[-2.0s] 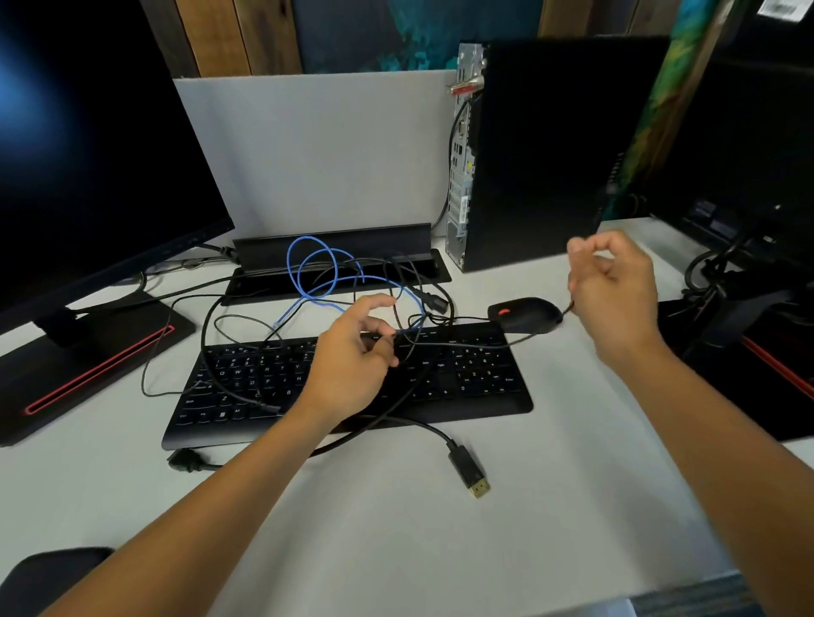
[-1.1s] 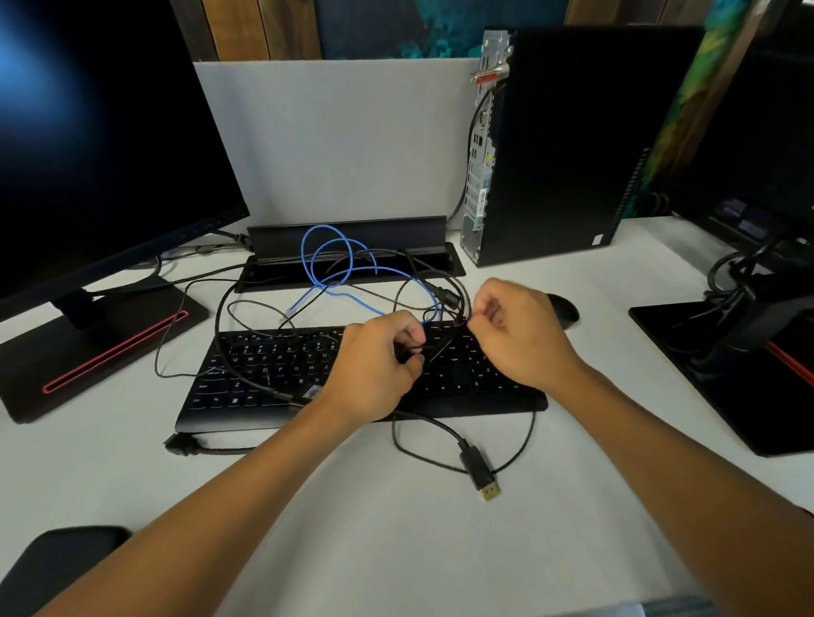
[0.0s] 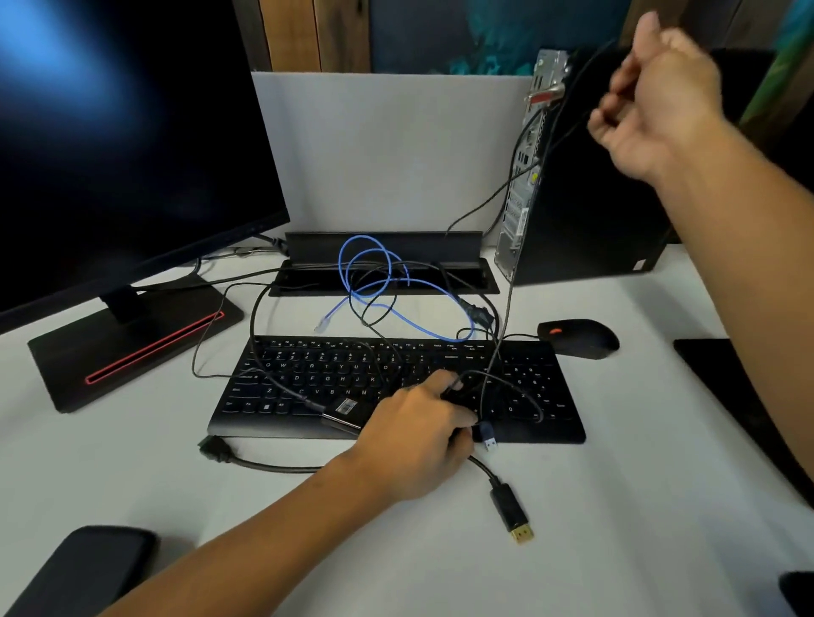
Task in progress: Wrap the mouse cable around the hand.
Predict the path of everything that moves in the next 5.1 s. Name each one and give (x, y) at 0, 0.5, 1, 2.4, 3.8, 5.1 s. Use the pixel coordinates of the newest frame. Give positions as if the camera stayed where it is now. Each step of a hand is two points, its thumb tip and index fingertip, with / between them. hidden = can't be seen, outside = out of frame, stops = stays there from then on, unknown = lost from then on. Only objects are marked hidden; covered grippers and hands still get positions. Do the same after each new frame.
thin black USB mouse cable: (541, 163) (567, 120) hidden (390, 180) (585, 298) (558, 305)
thick black power cable: (464, 388) (460, 386) (432, 411) (432, 411) (409, 379) (384, 361)
right hand: (645, 24)/(633, 66) outside unknown

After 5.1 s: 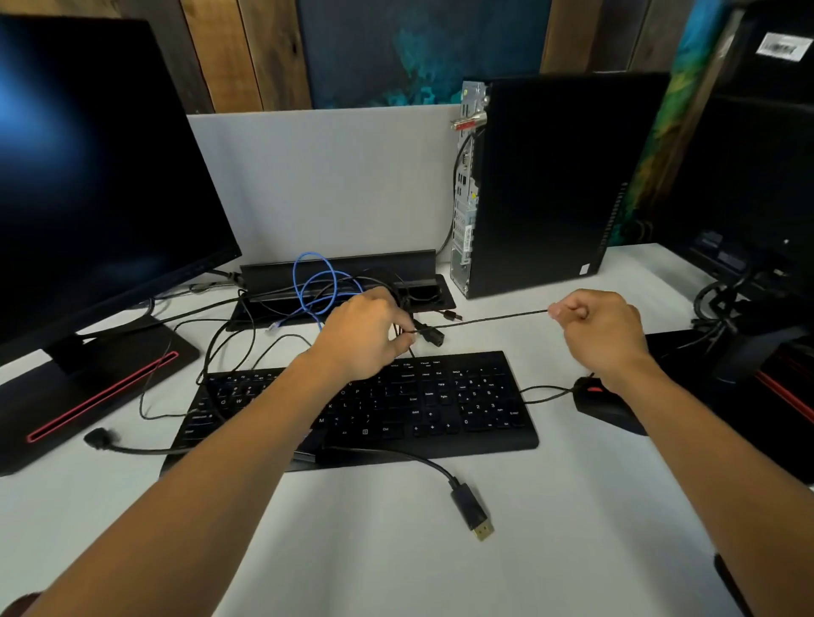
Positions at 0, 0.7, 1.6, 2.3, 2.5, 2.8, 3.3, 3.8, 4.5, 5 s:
thin black USB mouse cable: (502, 317) (465, 340) (513, 304) (509, 333) (500, 338) (500, 329) (523, 321) (533, 343) (446, 374) (527, 313)
thick black power cable: (337, 388) (322, 404) (290, 422) (290, 422) (290, 422) (270, 431) (335, 394) (329, 392) (320, 399) (306, 409)
left hand: (412, 336)/(415, 332) (449, 379)/(430, 363) (439, 351)/(427, 323) (480, 349)/(496, 356) (469, 353)/(467, 365) (416, 334)/(411, 336) (334, 295)/(324, 294) (329, 312)/(322, 328) (313, 308)/(311, 329) (263, 320)/(261, 333)
right hand: (554, 305)/(552, 321) (489, 356)/(476, 331) (522, 303)/(518, 309) (519, 327)/(509, 326) (518, 336)/(505, 322) (530, 337)/(531, 340) (558, 314)/(594, 328) (556, 329)/(563, 329) (449, 375)/(466, 398) (553, 305)/(570, 326)

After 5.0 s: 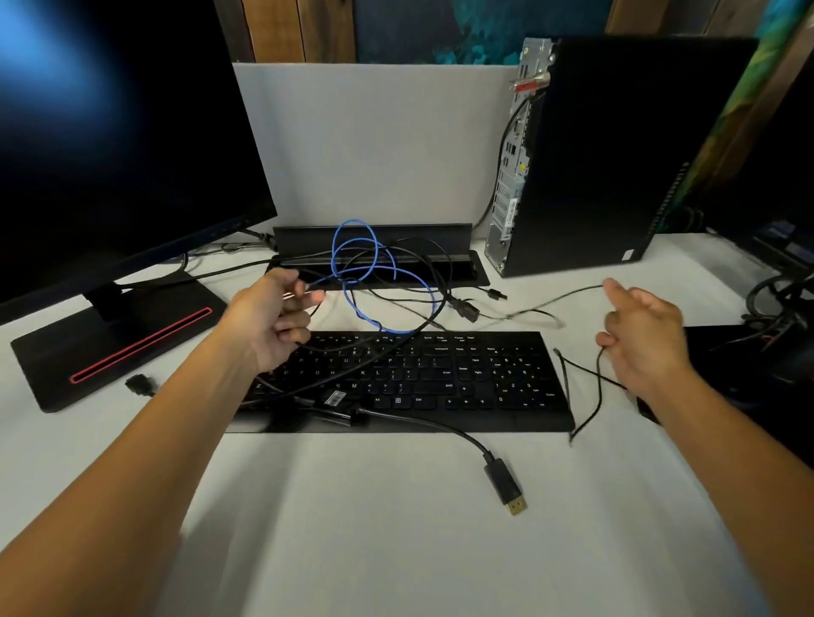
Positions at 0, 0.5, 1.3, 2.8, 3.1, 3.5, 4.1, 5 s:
thin black USB mouse cable: (572, 293) (574, 290) (518, 307) (563, 338) (522, 332) (567, 298) (639, 244) (639, 248)
thick black power cable: (343, 371) (351, 369) (336, 372) (357, 370) (387, 348) (417, 343) (427, 357) (402, 354)
left hand: (300, 281)/(299, 293) (320, 279)/(335, 279) (292, 263)/(307, 273) (297, 296)/(303, 288) (404, 280)/(394, 247) (413, 240)/(401, 255) (457, 237)/(459, 257) (407, 301)/(404, 309)
right hand: (600, 287)/(619, 309) (605, 307)/(599, 300) (519, 303)/(534, 320) (512, 393)/(577, 400) (489, 351)/(516, 366) (562, 305)/(588, 326) (684, 200)/(666, 205) (672, 223)/(692, 180)

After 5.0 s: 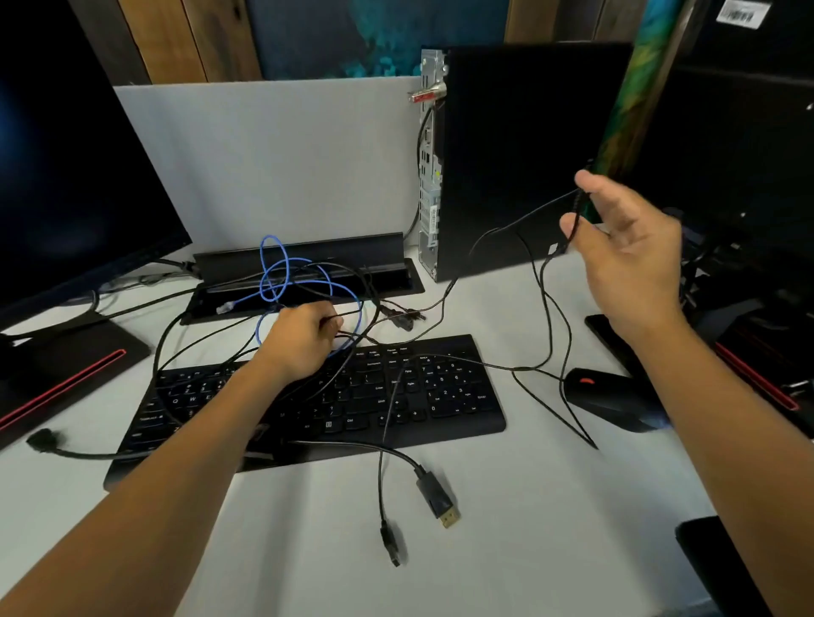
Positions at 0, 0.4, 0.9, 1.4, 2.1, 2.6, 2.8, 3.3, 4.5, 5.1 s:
thin black USB mouse cable: (541, 248) (511, 299) (381, 326) (421, 322) (502, 304) (517, 304) (533, 283) (517, 271) (504, 298) (504, 286)
thick black power cable: (333, 375) (327, 380) (326, 371) (323, 378) (198, 437) (198, 437) (337, 360) stops
left hand: (337, 319)/(335, 328) (362, 334)/(349, 345) (361, 328)/(353, 341) (361, 329)/(354, 341) (390, 326)/(391, 284) (416, 230)/(395, 253) (307, 185)/(308, 222) (380, 275)/(392, 223) (496, 317)/(479, 340) (454, 227)/(472, 223)
right hand: (564, 222)/(578, 180) (512, 291)/(496, 276) (395, 320)/(394, 329) (417, 319)/(431, 333) (513, 252)/(535, 287) (524, 262)/(548, 285) (564, 269)/(570, 287) (589, 233)/(590, 234) (524, 285)/(544, 296) (556, 253)/(610, 181)

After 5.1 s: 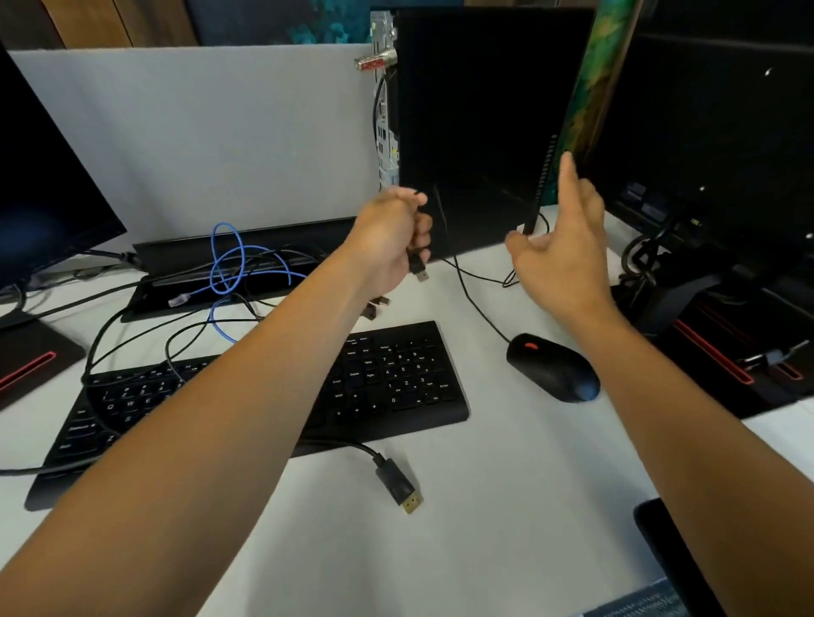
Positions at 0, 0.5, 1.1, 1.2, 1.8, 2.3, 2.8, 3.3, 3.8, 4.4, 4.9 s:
black mouse with red scroll wheel: (553, 368) (553, 368) (553, 368) (553, 368) (553, 368) (553, 368) (553, 368) (553, 368) (553, 368) (523, 373) (464, 306)
thin black USB mouse cable: (464, 270) (435, 272) (424, 268) (423, 266) (471, 268) (482, 288) (422, 293) (400, 259) (396, 259) (415, 282) (419, 240)
thick black power cable: (89, 426) (89, 426) (89, 426) (89, 426) (89, 426) (286, 353) (279, 359) (284, 356) (94, 423) stops
left hand: (409, 208)/(429, 203) (364, 251)/(373, 247) (369, 199)/(368, 238) (358, 114)/(372, 152) (459, 244)/(445, 207) (274, 237)/(309, 244) (336, 250)/(374, 264) (356, 248)/(373, 243) (380, 288)/(393, 267) (356, 272)/(379, 264) (359, 289)/(395, 290)
right hand: (516, 233)/(568, 155) (421, 341)/(427, 306) (363, 342)/(388, 289) (352, 352)/(383, 278) (524, 162)/(502, 196) (534, 219)/(529, 249) (505, 271)/(527, 228) (488, 272)/(493, 263) (354, 318)/(379, 304) (473, 360)/(485, 342) (471, 250)/(483, 276)

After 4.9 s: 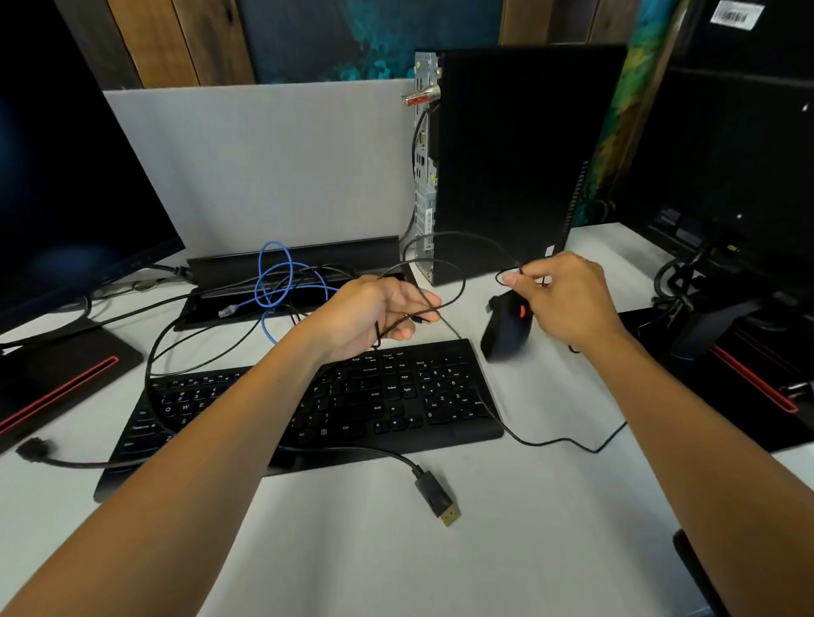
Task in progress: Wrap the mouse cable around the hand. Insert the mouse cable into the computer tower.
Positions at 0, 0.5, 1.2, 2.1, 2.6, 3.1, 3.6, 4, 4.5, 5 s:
black mouse with red scroll wheel: (506, 326) (472, 305) (486, 339) (498, 326) (504, 319) (504, 319) (504, 319) (532, 322) (546, 273) (487, 276)
thin black USB mouse cable: (458, 261) (525, 320) (492, 280) (473, 330) (489, 290) (539, 353) (540, 384) (552, 377) (564, 361) (585, 348)
thick black power cable: (159, 422) (159, 422) (159, 422) (159, 422) (304, 371) (320, 370) (295, 395) stops
left hand: (400, 306)/(433, 308) (422, 338)/(451, 325) (436, 291)/(458, 279) (426, 302)/(446, 315) (350, 287)/(358, 272) (345, 272)/(347, 260) (470, 309)/(477, 305) (533, 310)/(517, 294) (550, 269)/(526, 244) (484, 293)/(485, 262)
right hand: (507, 271)/(518, 297) (504, 246)/(490, 263) (513, 280)/(506, 264) (447, 311)/(486, 327) (522, 287)/(554, 330) (529, 307)/(545, 313) (509, 342)/(528, 326) (545, 352)/(558, 347) (562, 342)/(573, 338) (616, 343)/(640, 324)

